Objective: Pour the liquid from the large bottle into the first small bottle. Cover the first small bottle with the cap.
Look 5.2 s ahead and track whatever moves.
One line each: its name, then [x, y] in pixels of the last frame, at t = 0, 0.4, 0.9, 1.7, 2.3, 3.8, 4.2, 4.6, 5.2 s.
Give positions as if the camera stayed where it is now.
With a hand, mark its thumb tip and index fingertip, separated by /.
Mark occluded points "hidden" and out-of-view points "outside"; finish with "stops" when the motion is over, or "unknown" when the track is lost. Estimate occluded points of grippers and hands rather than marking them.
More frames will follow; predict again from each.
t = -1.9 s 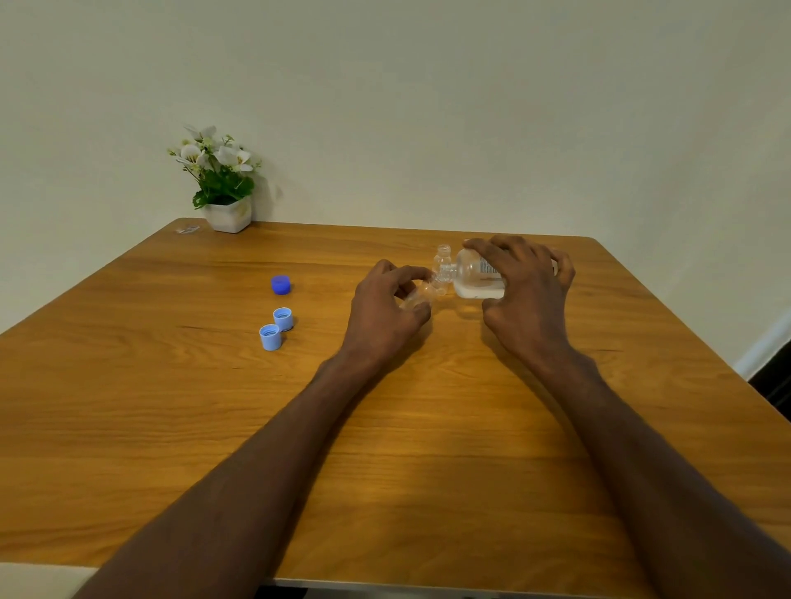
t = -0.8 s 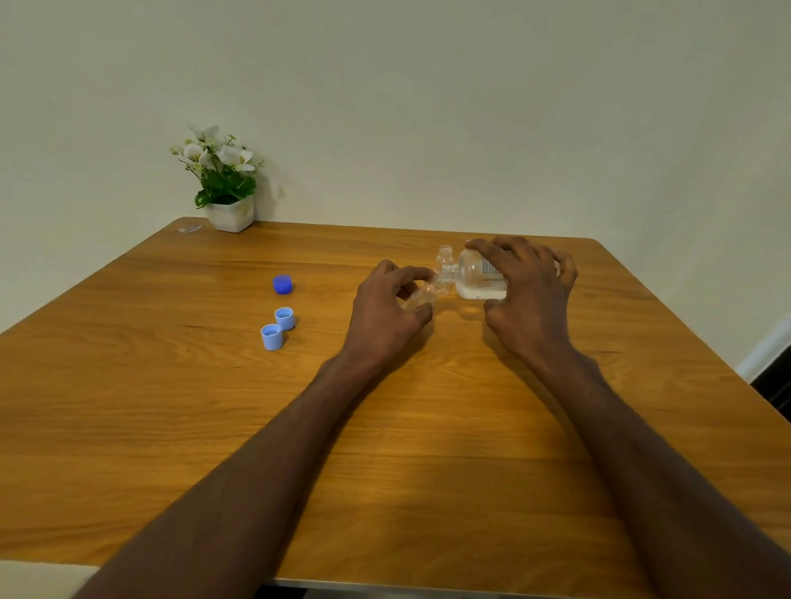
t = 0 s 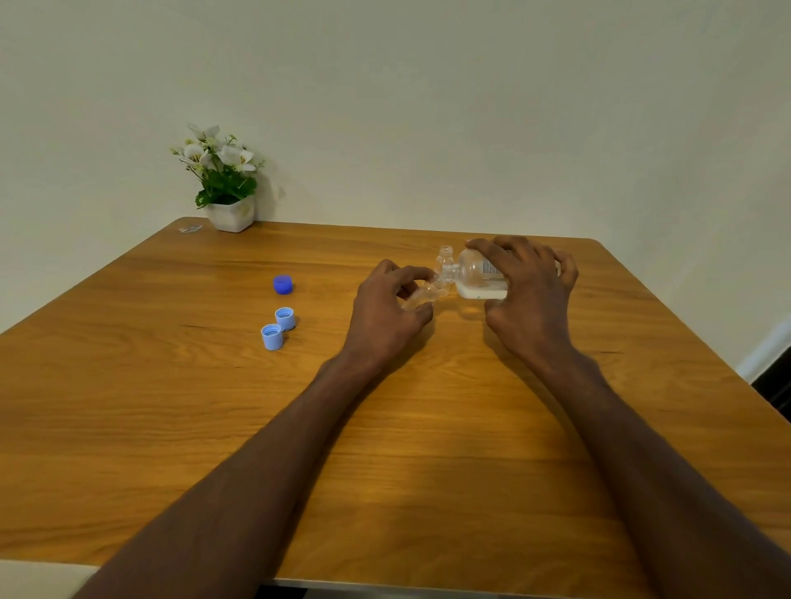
small clear bottle: [423, 294] [423, 293] [422, 294] [422, 293] [423, 294] [423, 290] [420, 290] [418, 290] [409, 274]
left hand: [433, 301]/[429, 265] [432, 303]/[431, 267] [433, 303]/[431, 266] [433, 302]/[431, 266] [435, 302]/[431, 265] [432, 297]/[424, 262] [427, 296]/[419, 262] [424, 297]/[417, 263] [416, 283]/[409, 248]
right hand: [489, 308]/[476, 241] [491, 309]/[477, 241] [490, 310]/[476, 243] [491, 309]/[476, 241] [489, 310]/[476, 242] [453, 289]/[493, 230] [468, 273]/[517, 229] [468, 275]/[520, 229] [522, 227]/[559, 208]

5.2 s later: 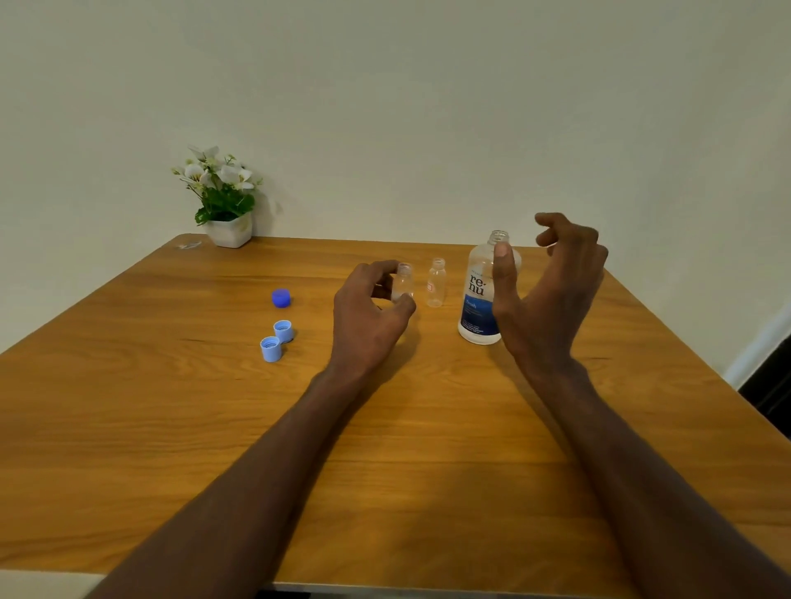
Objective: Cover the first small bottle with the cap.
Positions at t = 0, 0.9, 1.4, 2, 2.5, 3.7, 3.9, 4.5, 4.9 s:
small clear bottle: [403, 287] [242, 298] [262, 285] [356, 279] [360, 290] [354, 290] stops
light blue cap: [283, 330] [283, 330] [334, 272] [383, 238] [369, 255] [365, 264] stops
left hand: [409, 294]/[402, 261] [247, 304]/[239, 272] [267, 289]/[258, 258] [361, 285]/[353, 253] [366, 298]/[358, 263] [361, 297]/[355, 262] stops
right hand: [507, 241]/[542, 223] [291, 326]/[281, 296] [333, 279]/[332, 255] [384, 240]/[378, 225] [368, 256]/[364, 237] [366, 258]/[362, 241] [368, 261]/[362, 244] [361, 266]/[363, 245] [358, 266]/[365, 234]

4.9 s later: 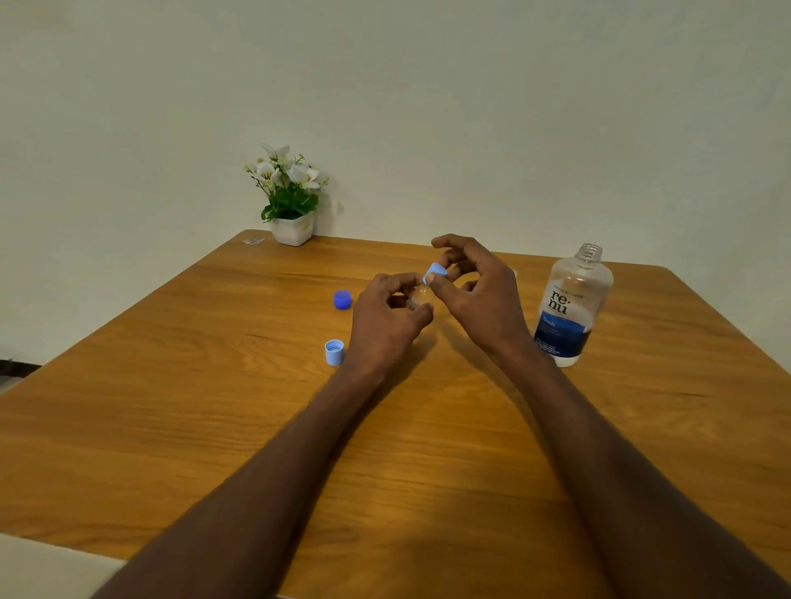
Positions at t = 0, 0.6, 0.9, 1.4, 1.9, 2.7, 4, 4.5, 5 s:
small clear bottle: [419, 298] [421, 297] [420, 296] [420, 298] [421, 297] [417, 298] [420, 309] [415, 314] [412, 314]
light blue cap: [436, 273] [439, 273] [437, 272] [435, 273] [436, 274] [431, 276] [426, 278] [417, 283] [415, 284]
left hand: [430, 307]/[420, 273] [430, 305]/[420, 273] [429, 306]/[418, 272] [430, 307]/[418, 272] [431, 306]/[419, 272] [429, 305]/[417, 274] [422, 313]/[398, 280] [409, 313]/[391, 281] [381, 275]/[378, 259]
right hand: [430, 273]/[438, 240] [427, 272]/[442, 235] [426, 274]/[442, 231] [428, 276]/[439, 233] [429, 276]/[439, 239] [429, 277]/[438, 231] [417, 282]/[419, 268] [408, 287]/[416, 268] [402, 285]/[418, 258]

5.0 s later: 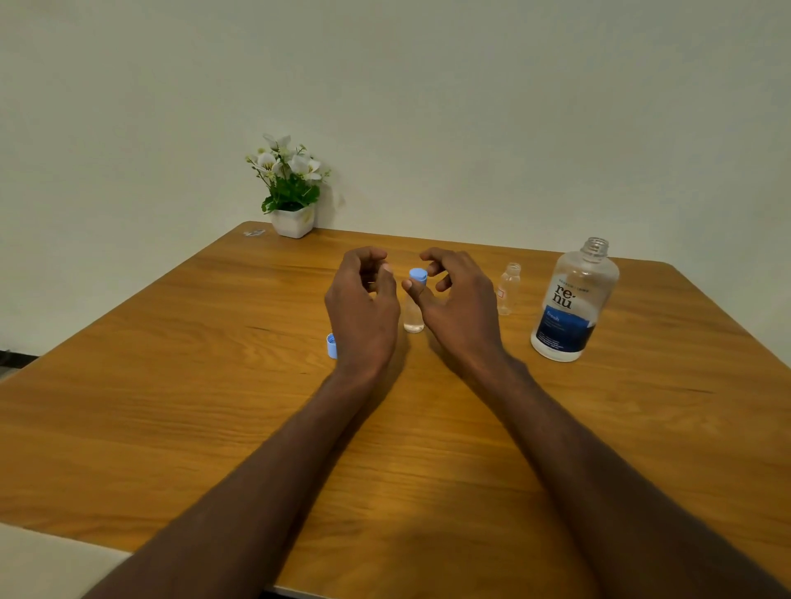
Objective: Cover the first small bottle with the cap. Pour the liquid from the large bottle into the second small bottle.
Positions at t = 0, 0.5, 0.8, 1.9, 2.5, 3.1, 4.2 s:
large Renu solution bottle: [575, 303] [575, 303] [575, 303] [576, 305] [583, 304] [589, 295] [587, 298]
small clear bottle: [508, 289] [508, 289] [508, 289] [508, 289] [510, 291] [512, 306] [513, 309]
left hand: [384, 267]/[381, 251] [401, 268]/[388, 280] [384, 280]/[395, 246] [510, 301]/[497, 262] [509, 287]/[508, 271] [509, 307]/[506, 280] [518, 315]/[512, 278]
right hand: [405, 278]/[421, 251] [425, 263]/[434, 237] [436, 257]/[440, 233] [531, 307]/[612, 238] [553, 291]/[595, 252] [550, 292]/[601, 247] [552, 323]/[571, 256]

